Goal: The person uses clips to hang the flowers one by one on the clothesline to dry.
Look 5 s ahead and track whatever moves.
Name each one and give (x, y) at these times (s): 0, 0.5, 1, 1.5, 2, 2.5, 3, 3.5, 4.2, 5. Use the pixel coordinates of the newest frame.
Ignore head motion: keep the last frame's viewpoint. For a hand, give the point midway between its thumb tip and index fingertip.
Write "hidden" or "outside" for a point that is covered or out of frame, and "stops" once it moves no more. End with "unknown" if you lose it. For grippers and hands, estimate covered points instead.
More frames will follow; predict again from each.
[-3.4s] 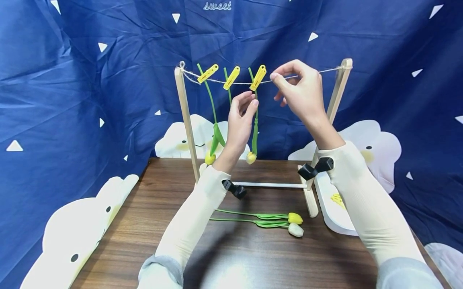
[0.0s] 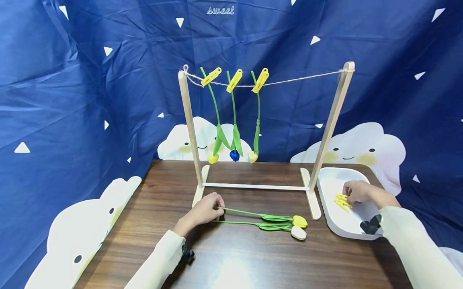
yellow tulip: (269, 217) (263, 207) (258, 199) (255, 189) (253, 184) (255, 178) (260, 175) (268, 161) (280, 133) (281, 125)
yellow clothespin: (342, 197) (338, 188) (336, 182) (334, 177) (328, 174) (321, 181) (308, 172) (297, 150) (294, 118) (294, 86)
left hand: (227, 209) (229, 188) (236, 179) (242, 175) (248, 171) (254, 166) (262, 156) (276, 139) (288, 109) (288, 100)

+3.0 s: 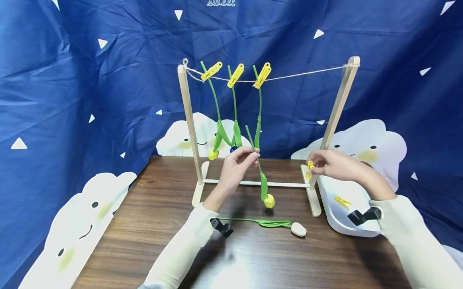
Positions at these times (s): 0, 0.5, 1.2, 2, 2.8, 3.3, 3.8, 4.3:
yellow tulip: (261, 173) (269, 159) (282, 130) (283, 121) (281, 118) stops
yellow clothespin: (310, 169) (299, 147) (296, 115) (297, 81) (287, 75) stops
left hand: (263, 153) (277, 136) (290, 105) (290, 96) (288, 96) (287, 97) (288, 102) (284, 122)
right hand: (313, 169) (301, 145) (300, 114) (305, 75) (295, 69) (294, 69) (302, 64) (315, 72)

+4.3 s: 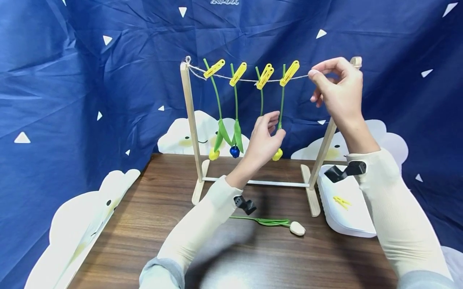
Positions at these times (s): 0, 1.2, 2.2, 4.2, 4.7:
white tulip: (265, 222) (265, 222) (265, 222) (262, 204) (259, 199)
yellow clothespin: (341, 201) (341, 201) (341, 201) (336, 188) (335, 181)
left hand: (285, 121) (249, 177) (234, 211) (241, 189) (244, 180)
right hand: (317, 72) (323, 149) (346, 193) (343, 189) (335, 183)

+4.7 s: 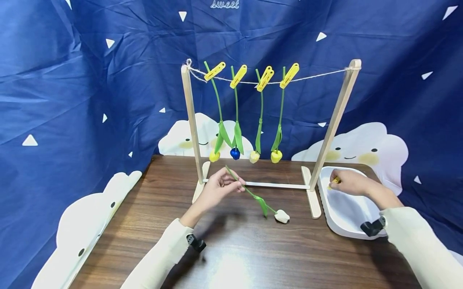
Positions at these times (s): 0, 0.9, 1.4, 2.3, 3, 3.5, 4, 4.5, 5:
white tulip: (259, 200) (257, 183) (264, 172) (292, 147) (304, 126) (305, 119) stops
yellow clothespin: (335, 182) (316, 174) (305, 168) (308, 135) (328, 91) (330, 71) (321, 70) (318, 73) (318, 73)
left hand: (244, 182) (262, 171) (275, 161) (305, 128) (317, 101) (319, 95) stops
right hand: (335, 184) (317, 180) (307, 170) (311, 133) (335, 87) (339, 64) (330, 61) (323, 66) (325, 66)

